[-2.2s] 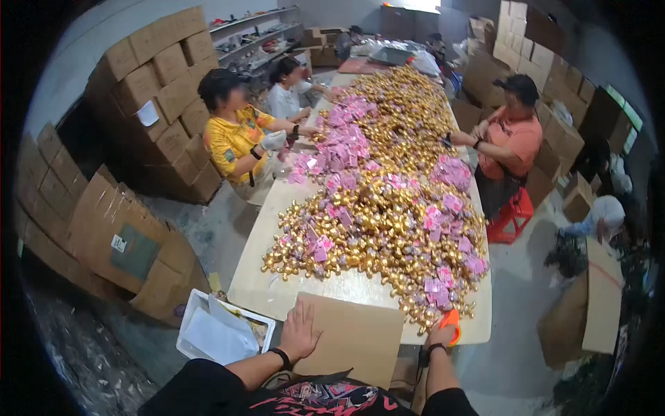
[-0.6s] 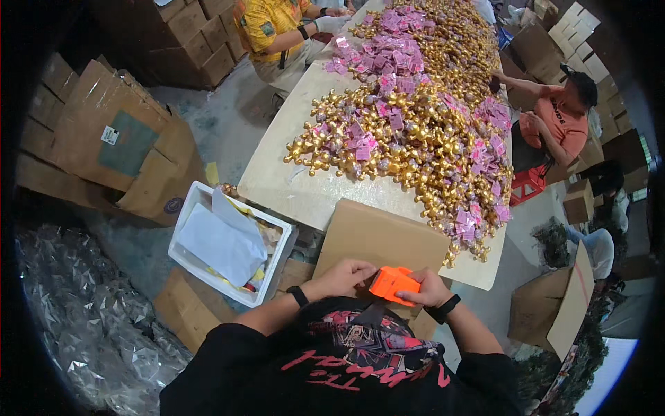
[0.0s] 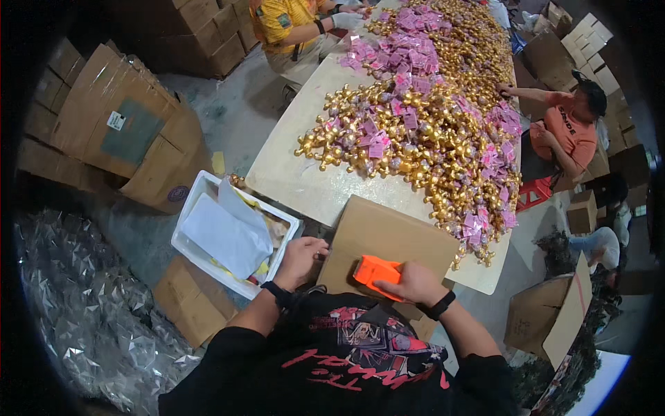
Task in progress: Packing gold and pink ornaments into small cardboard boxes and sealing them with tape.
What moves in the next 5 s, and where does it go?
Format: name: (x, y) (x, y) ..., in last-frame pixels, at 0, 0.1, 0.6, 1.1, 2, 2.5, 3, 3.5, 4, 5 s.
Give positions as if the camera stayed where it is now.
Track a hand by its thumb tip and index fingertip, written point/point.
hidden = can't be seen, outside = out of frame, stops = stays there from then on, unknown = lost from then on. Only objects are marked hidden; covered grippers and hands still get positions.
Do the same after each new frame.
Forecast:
taped brown cardboard box: (390, 255) (390, 255) (392, 251) (390, 257) (393, 251) (393, 237) (393, 231) (395, 230) (395, 230) (392, 236)
orange tape dispenser: (379, 276) (366, 271) (362, 264) (463, 303) (452, 282) (409, 300) (431, 305) (402, 308) (431, 315) (388, 308)
left hand: (322, 243)/(326, 245) (308, 238)/(311, 240) (342, 241)/(332, 223) (335, 244)/(332, 229) (342, 222)/(339, 216) (373, 188)/(362, 182) (393, 294)/(410, 246) (378, 280)/(383, 288) (297, 262)/(299, 265) (322, 219)/(317, 212)
right hand: (379, 283)/(401, 284) (364, 277)/(390, 276) (357, 271)/(384, 275) (462, 306)/(474, 311) (442, 280)/(458, 287) (397, 288)/(391, 294) (430, 304)/(438, 310) (411, 317)/(404, 307) (432, 321)/(439, 319) (376, 303)/(378, 290)

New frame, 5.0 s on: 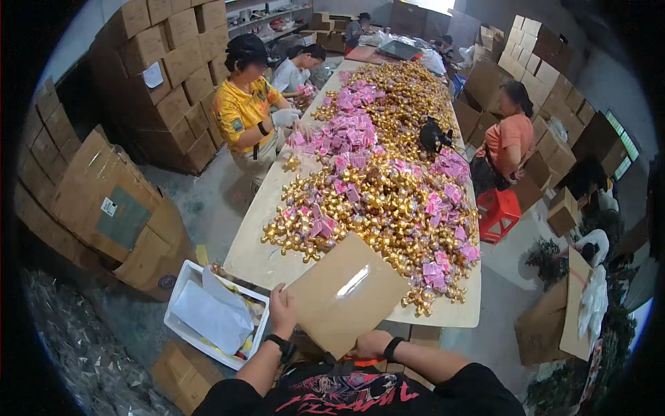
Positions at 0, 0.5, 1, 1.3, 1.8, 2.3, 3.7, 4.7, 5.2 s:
taped brown cardboard box: (346, 294) (337, 291) (340, 288) (328, 290) (317, 313) (324, 306) (350, 301) (350, 301) (348, 315)
orange tape dispenser: (364, 360) (353, 356) (364, 344) (370, 290) (353, 268) (378, 269) (353, 359) (398, 366) (381, 364)
left hand: (287, 290)/(283, 286) (283, 273)/(282, 278) (315, 317)/(280, 300) (293, 298)/(269, 270) (275, 328)/(266, 322) (273, 303)/(271, 305) (329, 342)/(339, 340) (286, 329)/(287, 326) (294, 326)/(300, 325)
right hand: (349, 356)/(351, 346) (343, 353)/(355, 343) (357, 344)/(360, 332) (373, 294)/(379, 299) (352, 275)/(361, 268) (373, 276)/(385, 273) (360, 366)/(366, 354) (395, 366)/(414, 366) (378, 356)/(388, 359)

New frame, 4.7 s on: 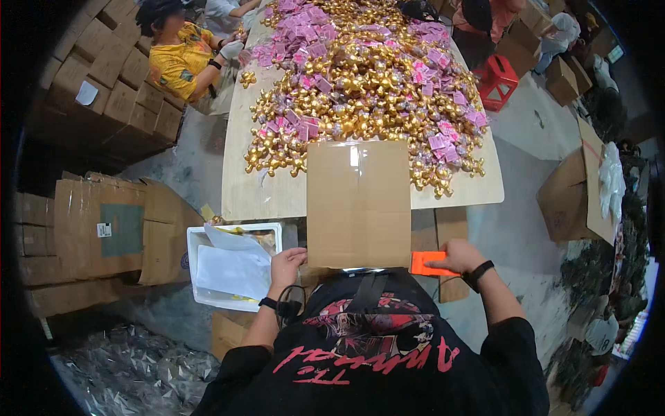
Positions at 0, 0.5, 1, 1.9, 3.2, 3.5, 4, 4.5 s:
taped brown cardboard box: (359, 206) (362, 218) (354, 177) (363, 178) (362, 173) (364, 192) (375, 230) (435, 308)
orange tape dispenser: (432, 263) (414, 264) (425, 217) (490, 189) stops
left hand: (303, 254)/(305, 250) (311, 248)/(318, 244) (299, 211)/(280, 210) (370, 250)/(352, 194) (339, 138)/(337, 120) (317, 137)/(317, 129) (360, 174)/(355, 176) (479, 294)/(478, 288)
right hand: (430, 264)/(450, 260) (408, 255)/(420, 256) (427, 213)/(439, 223) (395, 240)/(398, 196) (388, 234)/(399, 205) (396, 244)/(413, 227) (396, 277)/(393, 281) (413, 339)/(398, 336)

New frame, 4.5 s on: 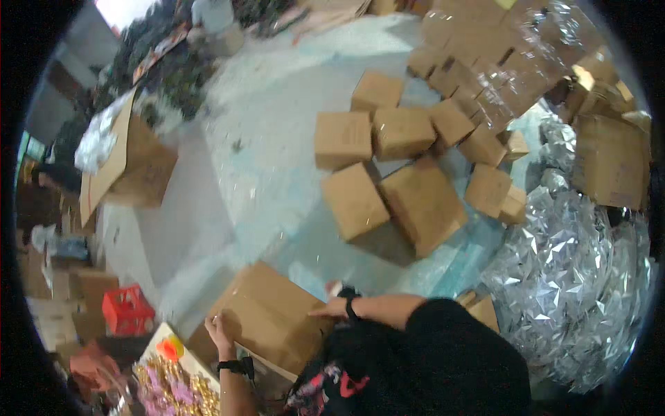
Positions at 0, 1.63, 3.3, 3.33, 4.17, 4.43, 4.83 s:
open small cardboard box: (355, 201) (344, 201) (219, 297) (217, 294) (225, 277) (230, 279) (218, 295)
left hand: (218, 319)/(216, 319) (309, 307)/(309, 314) (364, 330)/(364, 329) (369, 332)/(368, 332) (355, 382)/(358, 375) (329, 402)/(335, 397) (324, 411)/(330, 407)
right hand: (309, 318)/(324, 317) (335, 222)/(341, 219) (250, 294)/(246, 286) (248, 293)/(244, 284) (252, 290)/(248, 276) (255, 300)/(251, 288) (225, 345)/(221, 336)

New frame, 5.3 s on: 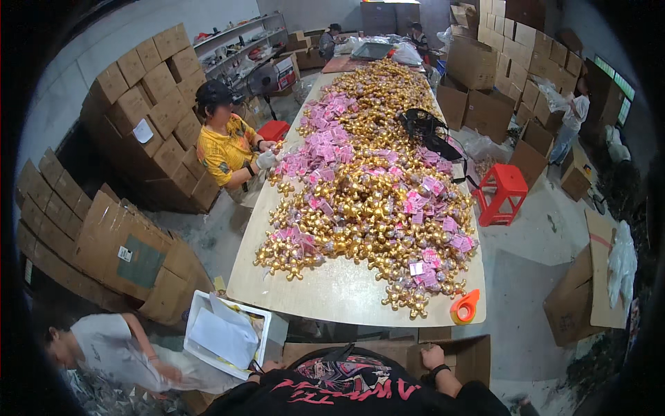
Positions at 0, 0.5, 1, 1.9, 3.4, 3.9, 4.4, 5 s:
open small cardboard box: (452, 361) (452, 362) (450, 364) (426, 367) (433, 371) (434, 376) (437, 376) (432, 368)
bunch of gold ornaments with pink tags: (297, 249) (297, 249) (297, 249) (309, 250) (445, 387) (420, 363) stops
bunch of gold ornaments with pink tags: hidden hidden hidden (276, 247) (276, 247) (279, 249) (297, 252) (394, 280)
left hand: (282, 366)/(276, 368) (287, 362)/(283, 365) (289, 357)/(286, 361) (315, 248)/(300, 228) (438, 379)/(438, 373) (305, 253)/(295, 239) (294, 237)/(291, 223) (387, 278)/(383, 265)
right hand: (420, 350)/(427, 351) (420, 352)/(427, 354) (414, 362)/(420, 360) (405, 386)/(412, 378) (439, 410)/(442, 410) (448, 411)/(448, 412) (445, 412)/(445, 415) (438, 407)/(438, 407)

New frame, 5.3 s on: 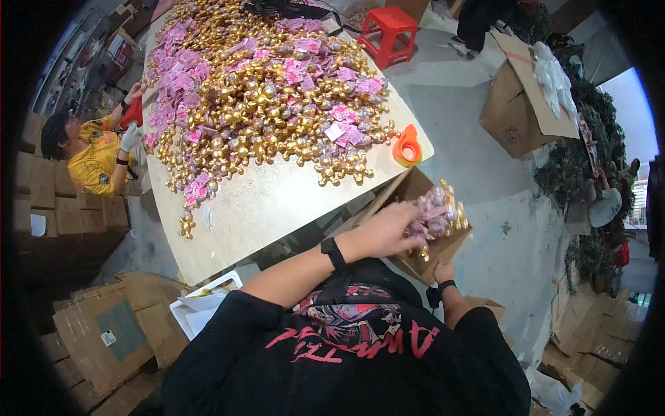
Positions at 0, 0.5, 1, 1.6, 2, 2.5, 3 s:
open small cardboard box: (418, 229) (423, 231) (420, 228) (417, 223) (412, 231) (405, 234) (406, 231)
bunch of gold ornaments with pink tags: (439, 215) (414, 229) hidden hidden hidden hidden hidden
bunch of gold ornaments with pink tags: (194, 199) (194, 199) (202, 205) (346, 190) (414, 234) hidden hidden
bunch of gold ornaments with pink tags: (346, 148) (346, 148) (346, 148) (346, 148) (346, 148) (347, 147) (372, 139)
left hand: (417, 235)/(421, 204) (246, 203)/(235, 196) (206, 196)/(204, 198) (336, 196)/(338, 191) (383, 175)/(375, 171) (353, 139)/(347, 131) (353, 103)/(351, 100)

